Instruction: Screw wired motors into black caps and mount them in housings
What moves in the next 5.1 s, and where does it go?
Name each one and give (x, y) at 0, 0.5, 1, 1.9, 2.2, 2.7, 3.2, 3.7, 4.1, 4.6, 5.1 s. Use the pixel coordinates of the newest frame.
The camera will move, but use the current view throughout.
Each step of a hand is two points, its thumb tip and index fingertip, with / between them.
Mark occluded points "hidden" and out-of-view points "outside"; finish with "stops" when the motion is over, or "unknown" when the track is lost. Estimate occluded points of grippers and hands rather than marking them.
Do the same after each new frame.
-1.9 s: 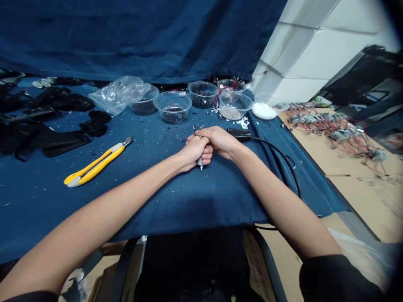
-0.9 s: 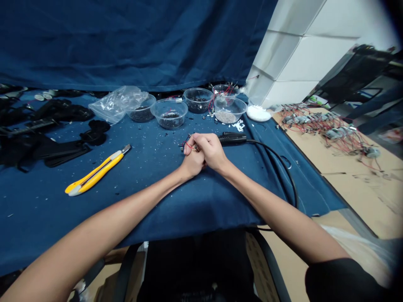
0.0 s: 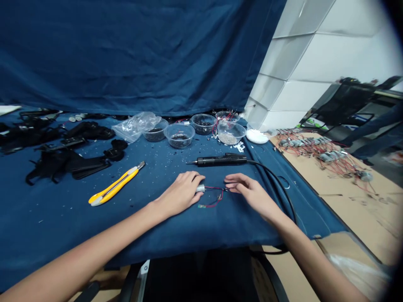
small silver motor with red wires: (200, 188) (197, 183) (196, 167) (197, 162) (198, 165) (190, 159) (189, 163) (188, 168) (193, 165) stops
round black cap: (115, 154) (115, 154) (112, 138) (187, 157) (190, 159) (183, 156) (182, 162) (187, 166) stops
left hand: (204, 193)/(206, 180) (164, 163)/(161, 155) (122, 137)/(110, 126) (190, 158)/(190, 160) (195, 165)/(188, 148) (181, 152)/(185, 151) (179, 151)/(191, 160) (181, 154)/(193, 163) (184, 157)/(193, 161) stops
right hand: (234, 182)/(227, 179) (198, 190)/(199, 183) (195, 172)/(195, 167) (195, 162)/(195, 164) (197, 164)/(195, 159) (197, 161)/(193, 154) (209, 153)/(189, 158) (191, 174)/(186, 155) (192, 170)/(186, 161) (194, 170)/(187, 160) (196, 168)/(188, 158)

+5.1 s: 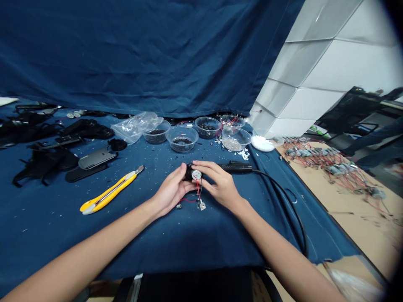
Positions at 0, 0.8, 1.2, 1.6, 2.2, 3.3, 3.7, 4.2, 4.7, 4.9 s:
small silver motor with red wires: (196, 174) (196, 175) (195, 175) (191, 172) (197, 197) hidden hidden hidden hidden hidden
round black cap: (191, 174) (196, 169) (194, 170) (189, 166) (194, 197) (193, 200) (194, 204) (193, 199) stops
left hand: (189, 166)/(195, 168) (198, 181)/(196, 167) (196, 181)/(196, 168) (190, 179)/(190, 165) (203, 213)/(209, 176) (201, 211)/(204, 184) (202, 218)/(207, 191) (201, 208)/(204, 184) stops
right hand: (199, 179)/(191, 168) (198, 179)/(198, 163) (196, 178)/(198, 165) (196, 178)/(193, 169) (194, 199)/(198, 201) (194, 200)/(206, 207) (195, 206)/(210, 211) (196, 197)/(207, 206) stops

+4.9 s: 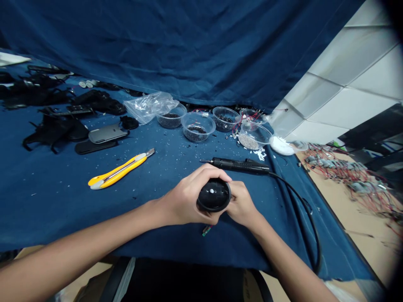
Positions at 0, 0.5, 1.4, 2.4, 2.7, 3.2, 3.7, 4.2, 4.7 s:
small silver motor with red wires: hidden (211, 179) (213, 167) hidden hidden hidden (219, 186) (216, 189) (216, 189)
round black cap: (214, 195) (207, 177) (210, 162) (217, 179) (216, 178) (214, 175) (213, 191) stops
left hand: (219, 204)/(232, 181) (218, 191)/(219, 160) (217, 175)/(211, 160) (219, 200)/(225, 161) (219, 199)/(223, 159) (217, 194)/(221, 154) (220, 209)/(218, 183) (186, 107)/(186, 108) unknown
right hand: (211, 193)/(222, 204) (208, 186)/(208, 182) (219, 175)/(217, 159) (217, 180)/(210, 169) (215, 180)/(209, 169) (216, 180)/(212, 168) (224, 193)/(221, 184) (248, 159)/(236, 175) (245, 153)/(241, 160)

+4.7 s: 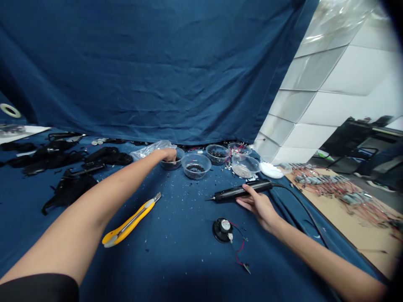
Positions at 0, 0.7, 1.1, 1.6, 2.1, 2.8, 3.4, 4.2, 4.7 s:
black corded electric screwdriver: (242, 191) (296, 191) (321, 197) (325, 201) (308, 204) (289, 204) stops
tiny dark screw: hidden hidden hidden hidden (213, 177) (222, 188) (224, 189) (218, 187) (224, 189)
right hand: (242, 186)/(240, 191) (277, 179)/(270, 181) (286, 181)/(277, 183) (287, 181)/(277, 182) (278, 183)/(269, 184) (270, 185)/(262, 186) (269, 185)/(261, 188) (267, 185)/(261, 189) (268, 187)/(261, 191)

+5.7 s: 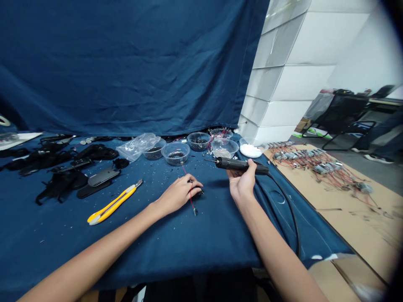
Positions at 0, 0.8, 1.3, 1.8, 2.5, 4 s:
small silver motor with red wires: (191, 184) (196, 187) hidden hidden hidden (198, 194)
round black cap: (195, 190) (201, 183) (203, 188) (203, 189) (202, 192) (198, 198)
black corded electric screwdriver: (242, 166) (261, 163) (260, 168) (259, 168) (263, 169) (262, 157)
tiny dark screw: (205, 160) (208, 165) (207, 184) (205, 185) hidden hidden
left hand: (200, 192)/(204, 188) (192, 175)/(200, 175) (196, 182)/(202, 178) (198, 183)/(203, 180) (198, 186)/(203, 183) (203, 215)/(209, 196)
right hand: (251, 159)/(243, 162) (272, 155)/(259, 154) (270, 157)/(257, 160) (264, 159)/(254, 162) (260, 167)/(253, 163) (272, 146)/(262, 152)

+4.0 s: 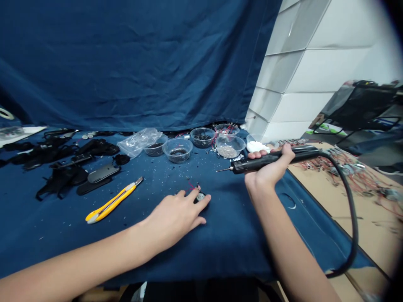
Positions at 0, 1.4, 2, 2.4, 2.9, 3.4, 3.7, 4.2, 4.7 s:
black corded electric screwdriver: (275, 159) (269, 161) (263, 164) (259, 165) (255, 165) (251, 167) (248, 167) (244, 169) (243, 169)
tiny dark screw: hidden hidden (196, 157) (214, 172) (208, 173) stops
left hand: (204, 220)/(212, 199) (179, 151)/(180, 148) (191, 154)/(194, 156) (207, 178)/(214, 169) (205, 175)/(207, 171) (207, 178)/(207, 180) (206, 178)/(208, 178) (205, 179)/(209, 178) (206, 178)/(205, 179)
right hand: (288, 145)/(275, 153) (279, 147)/(271, 155) (274, 149)/(266, 157) (270, 150)/(262, 158) (265, 151)/(259, 158) (261, 152)/(255, 160) (257, 153)/(251, 160) (252, 155)/(246, 162) (253, 156)/(246, 162)

